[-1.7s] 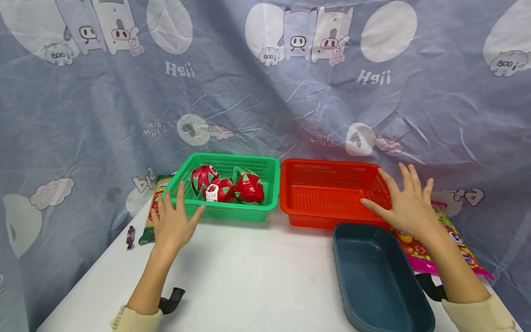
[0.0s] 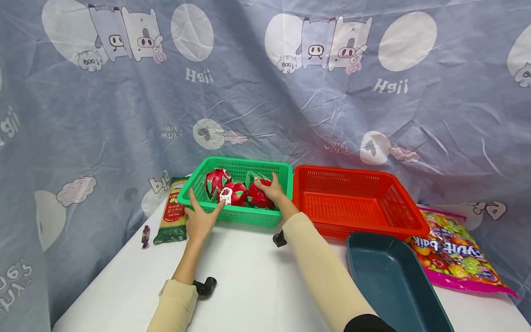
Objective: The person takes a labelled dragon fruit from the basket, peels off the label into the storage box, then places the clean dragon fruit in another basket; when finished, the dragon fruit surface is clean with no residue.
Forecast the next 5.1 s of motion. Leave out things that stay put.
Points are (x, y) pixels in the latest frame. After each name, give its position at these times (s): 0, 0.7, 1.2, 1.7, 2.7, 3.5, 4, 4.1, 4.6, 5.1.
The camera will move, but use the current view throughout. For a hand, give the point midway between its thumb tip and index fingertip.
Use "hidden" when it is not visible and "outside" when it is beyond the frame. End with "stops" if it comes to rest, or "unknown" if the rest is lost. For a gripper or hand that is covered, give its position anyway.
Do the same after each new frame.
red dragon fruit with green scales: (261, 194) (260, 193) (261, 180) (275, 160) (294, 277) (290, 276) (291, 265) (289, 265) (286, 271) (283, 277)
left hand: (212, 195) (212, 195) (212, 195) (214, 196) (214, 197) (214, 197) (215, 197) (215, 198) (255, 211) (289, 249)
right hand: (270, 177) (266, 182) (267, 170) (277, 153) (297, 271) (297, 274) (300, 268) (297, 267) (301, 266) (294, 278)

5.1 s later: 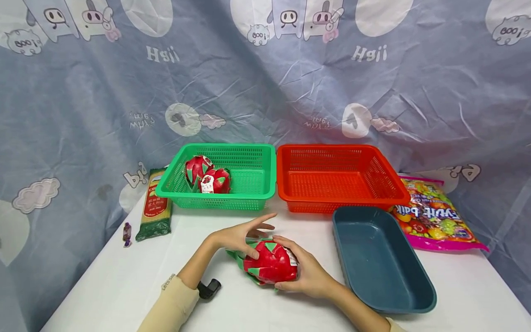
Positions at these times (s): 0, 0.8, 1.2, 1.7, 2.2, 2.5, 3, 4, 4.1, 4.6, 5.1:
red dragon fruit with green scales: (270, 263) (269, 252) (269, 248) (270, 249) (269, 249) (269, 249) (270, 253) (267, 248) stops
white printed fruit label: (292, 258) (284, 244) (284, 246) (281, 249) (280, 248) (280, 248) (282, 253) (280, 248) (280, 248) stops
left hand: (274, 235) (269, 249) (270, 246) (276, 248) (276, 249) (276, 249) (278, 253) (275, 248) stops
right hand: (281, 263) (286, 254) (290, 249) (289, 250) (295, 244) (297, 246) (298, 246) (293, 246) (292, 247) (294, 248) (291, 255)

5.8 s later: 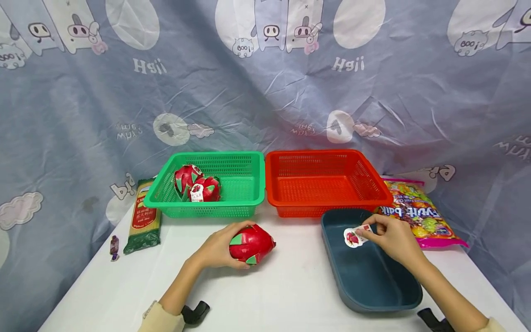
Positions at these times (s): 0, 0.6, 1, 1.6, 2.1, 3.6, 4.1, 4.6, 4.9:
red dragon fruit with green scales: (251, 244) (251, 244) (252, 245) (251, 245) (251, 245) (250, 245) (248, 244) (280, 209) (308, 161)
white printed fruit label: (356, 237) (344, 246) (344, 245) (343, 247) stops
left hand: (258, 245) (258, 245) (258, 245) (258, 245) (258, 245) (252, 243) (250, 243) (280, 207) (311, 163)
right hand: (365, 232) (349, 244) (347, 246) (348, 245) (346, 242) (390, 182) (385, 191) stops

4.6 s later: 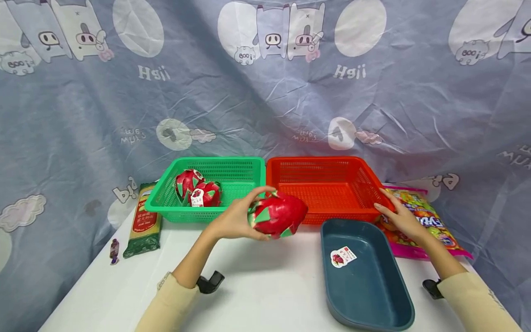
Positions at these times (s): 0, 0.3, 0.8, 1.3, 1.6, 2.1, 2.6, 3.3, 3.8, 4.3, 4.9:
red dragon fruit with green scales: (278, 215) (307, 167) (310, 187) (312, 191) (332, 192) (347, 191) (342, 191) stops
left hand: (278, 214) (311, 170) (316, 183) (318, 185) (336, 185) (351, 185) (309, 169) (162, 199) (169, 202) stops
right hand: (387, 197) (388, 198) (388, 198) (387, 198) (387, 197) (386, 197) (388, 198) (346, 178) (255, 156) (214, 173) (207, 186)

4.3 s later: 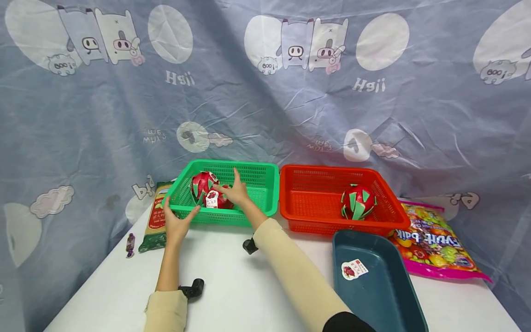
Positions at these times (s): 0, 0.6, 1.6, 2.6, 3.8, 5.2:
red dragon fruit with green scales: (221, 196) (221, 197) (229, 187) (257, 239) (268, 270) (275, 262)
white printed fruit label: (212, 199) (212, 200) (221, 186) (254, 249) (271, 278) (286, 264)
left hand: (187, 201) (187, 201) (187, 201) (190, 200) (179, 202) (279, 255)
right hand: (230, 176) (222, 189) (231, 176) (264, 229) (279, 260) (295, 260)

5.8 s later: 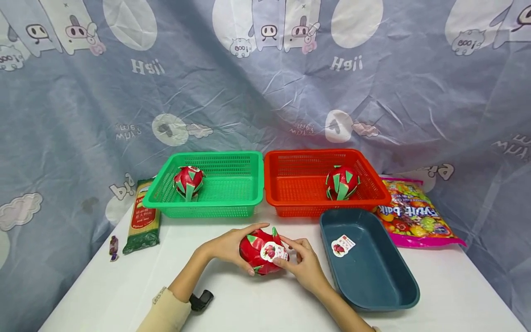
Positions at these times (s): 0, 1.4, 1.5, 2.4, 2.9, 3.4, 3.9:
red dragon fruit with green scales: (263, 252) (260, 247) (261, 247) (264, 243) (266, 241) stops
right hand: (282, 249) (290, 251) (290, 251) (293, 242) (296, 245) (293, 248) (295, 262)

